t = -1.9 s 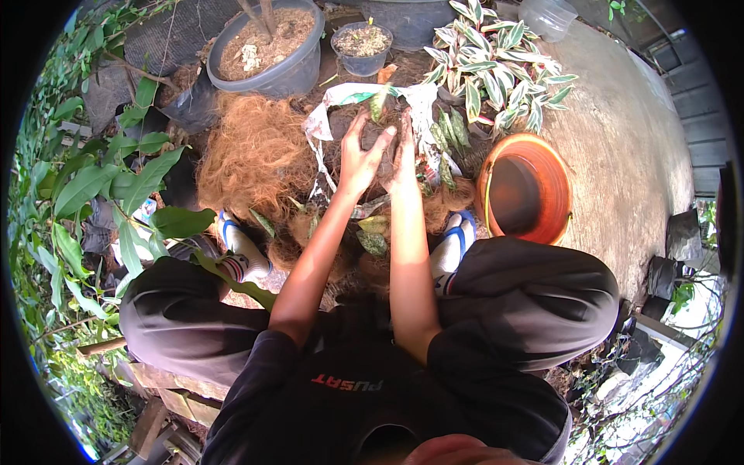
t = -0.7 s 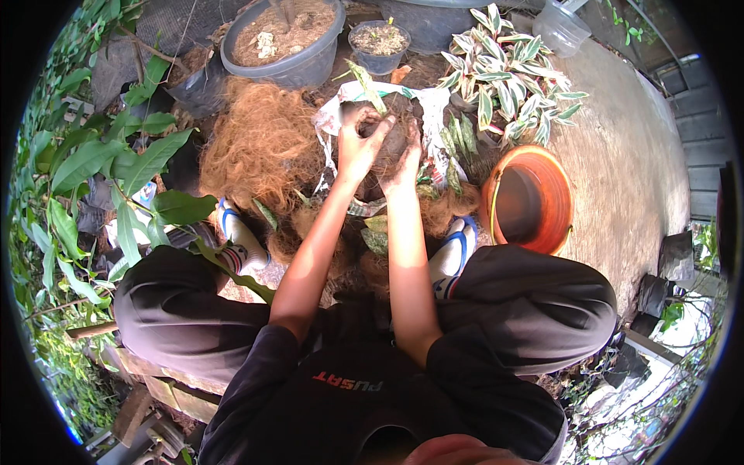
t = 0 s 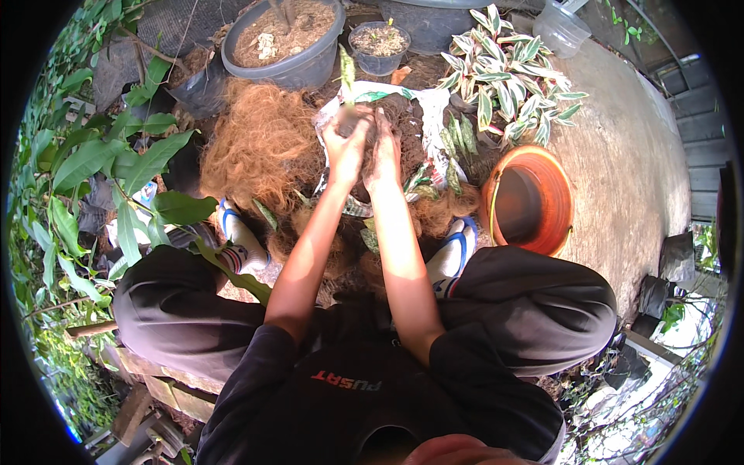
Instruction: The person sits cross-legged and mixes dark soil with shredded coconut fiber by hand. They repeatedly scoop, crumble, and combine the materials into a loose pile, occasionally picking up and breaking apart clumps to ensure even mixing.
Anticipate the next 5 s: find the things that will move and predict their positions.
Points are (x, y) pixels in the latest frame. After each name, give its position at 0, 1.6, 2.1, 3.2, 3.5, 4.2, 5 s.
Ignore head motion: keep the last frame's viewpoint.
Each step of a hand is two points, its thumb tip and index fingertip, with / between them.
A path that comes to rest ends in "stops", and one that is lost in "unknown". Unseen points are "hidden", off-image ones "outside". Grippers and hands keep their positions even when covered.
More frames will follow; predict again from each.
soil ball with snake plant cutting: (358, 130) (384, 145) (343, 141) (319, 131) stops
left hand: (367, 120)/(367, 112) (394, 129)/(397, 124) (330, 116)/(340, 114) (307, 111)/(319, 104) (302, 112)/(316, 109) (300, 115)/(311, 111) (301, 114)/(309, 111)
right hand: (386, 113)/(365, 109) (405, 129)/(391, 115) (395, 123)/(368, 124) (350, 155)/(385, 138) (356, 157)/(389, 137) (368, 152)/(376, 139) (363, 161)/(370, 150)

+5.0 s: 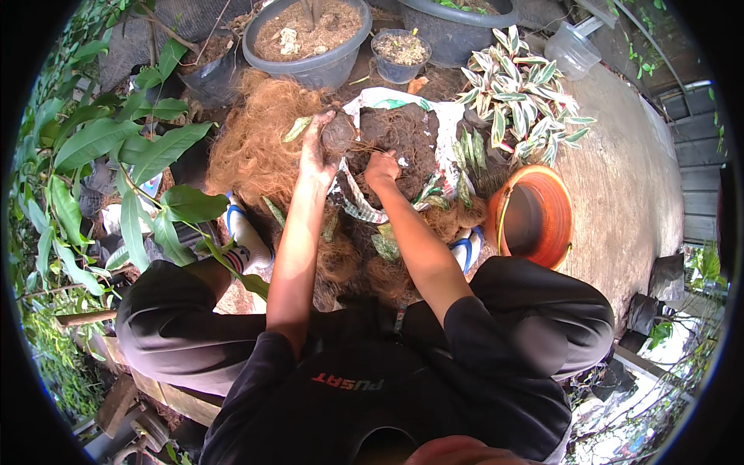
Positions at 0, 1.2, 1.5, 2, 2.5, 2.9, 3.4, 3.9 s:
soil ball with snake plant cutting: (336, 135) (369, 143) (378, 145) (377, 152) (380, 155) (409, 166) (413, 160) (399, 160)
left hand: (322, 116)/(330, 113) (365, 122)/(374, 112) (385, 139)/(385, 121) (377, 126)/(365, 126) (383, 130)/(368, 125) (370, 122)/(364, 127) (429, 160)/(424, 148) (413, 158)/(402, 150)
right hand: (372, 167)/(379, 156) (423, 107)/(412, 105) (420, 114)/(407, 112) (403, 135)/(392, 127) (404, 145)/(388, 141) (436, 161)/(410, 142) (428, 155)/(404, 140) (414, 151)/(394, 144)

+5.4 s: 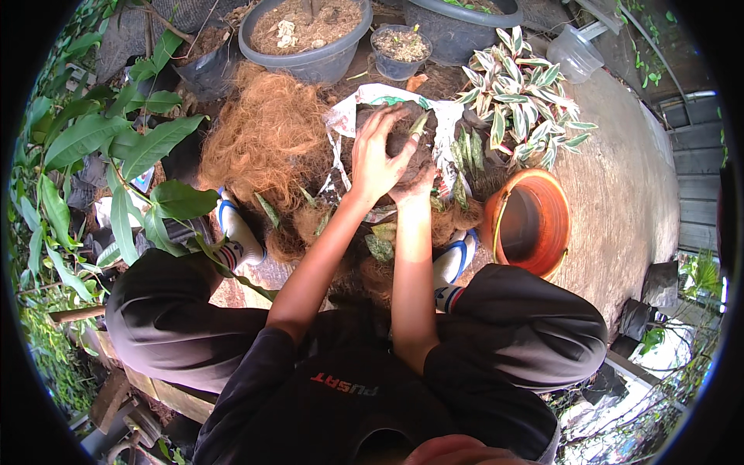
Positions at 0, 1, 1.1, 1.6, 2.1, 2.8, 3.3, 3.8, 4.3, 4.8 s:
soil ball with snake plant cutting: (405, 157) (374, 141) (357, 137) (347, 131) (349, 130) (346, 130) (347, 131) (349, 134) (347, 131) (341, 132)
left hand: (414, 141)/(405, 114) (385, 118)/(366, 122) (358, 112)/(359, 117) (342, 105)/(351, 105) (343, 103)/(354, 105) (339, 105)/(349, 105) (343, 107)/(351, 108) (341, 109)/(352, 109) (342, 107)/(352, 107) (333, 107)/(346, 106)
right hand: (431, 148)/(407, 127) (417, 123)/(395, 121) (423, 115)/(392, 114) (351, 161)/(363, 145) (351, 168)/(356, 151) (352, 180)/(361, 167) (358, 178)/(364, 169) (355, 184)/(362, 175) (354, 184)/(363, 180) (370, 171)/(377, 156)

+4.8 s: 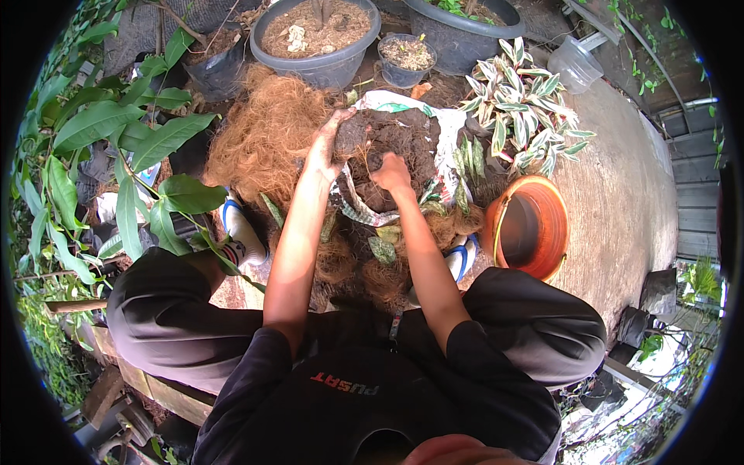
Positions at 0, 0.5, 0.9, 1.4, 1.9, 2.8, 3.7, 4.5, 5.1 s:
soil ball with snake plant cutting: (349, 135) (359, 135) (369, 139) (380, 139) (377, 138) (401, 153) (399, 145) (365, 139) (369, 141)
left hand: (342, 110)/(354, 109) (352, 112)/(362, 112) (362, 118)/(369, 118) (390, 133)/(387, 126) (378, 132)/(370, 126) (426, 162)/(416, 150) (410, 136)/(387, 118) (362, 114)/(368, 117) (367, 114)/(376, 117)
right hand: (374, 175)/(381, 161) (399, 111)/(406, 109) (405, 114)/(393, 113) (409, 117)/(395, 114) (399, 117)/(389, 109) (425, 138)/(408, 130) (423, 141)/(411, 129) (415, 141)/(392, 137) (324, 196)/(330, 193)

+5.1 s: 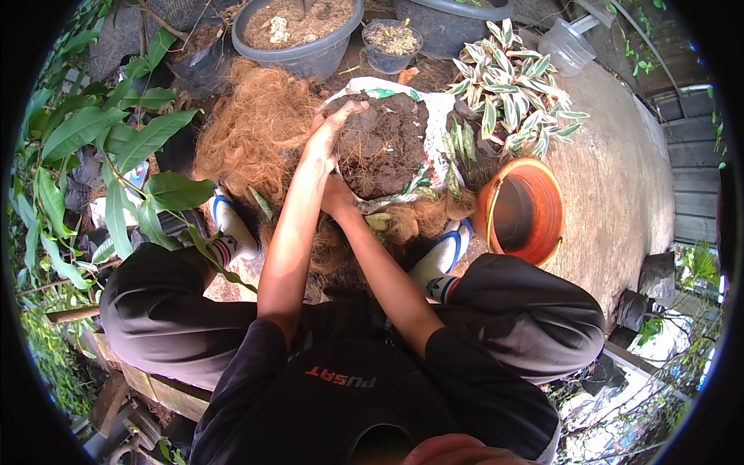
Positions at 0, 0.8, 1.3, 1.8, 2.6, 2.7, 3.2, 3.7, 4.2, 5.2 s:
soil ball with snake plant cutting: (353, 128) (350, 122) (356, 129) (362, 132) (360, 131) (360, 131) (358, 130) (348, 122) (378, 125) (387, 130)
left hand: (350, 101)/(360, 103) (345, 99)/(340, 100) (356, 100)/(357, 104) (357, 107)/(365, 109) (357, 106)/(367, 108) (357, 106)/(368, 108) (358, 105)/(367, 108) (348, 104)/(329, 105) (394, 130)/(381, 109) (400, 128)/(382, 110)
right hand: (313, 187)/(319, 183) (334, 198)/(334, 186) (327, 198)/(330, 190) (321, 197)/(325, 189) (330, 183)/(339, 177) (331, 181)/(340, 175) (329, 161)/(330, 155) (405, 120)/(391, 118) (413, 103)/(385, 95) (414, 115)/(398, 106)

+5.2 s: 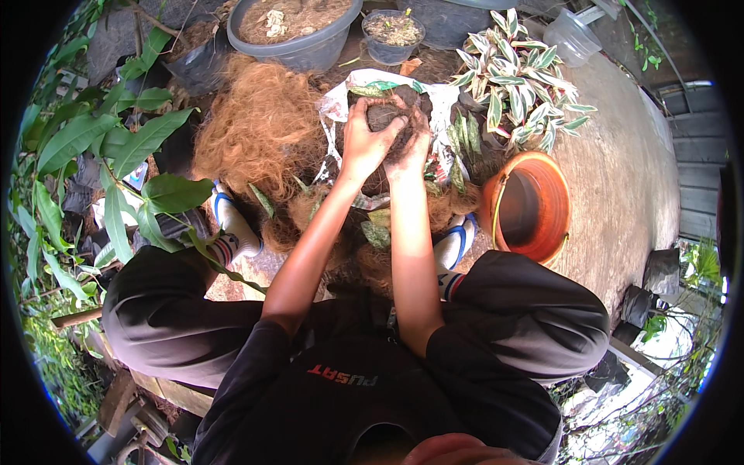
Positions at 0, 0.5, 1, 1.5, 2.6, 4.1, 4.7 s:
left hand: (402, 122)/(383, 104) (405, 127)/(388, 110) (405, 127)/(393, 112) (394, 124)/(386, 113) (407, 125)/(388, 109) (406, 130)/(399, 123) (433, 152)/(429, 132)

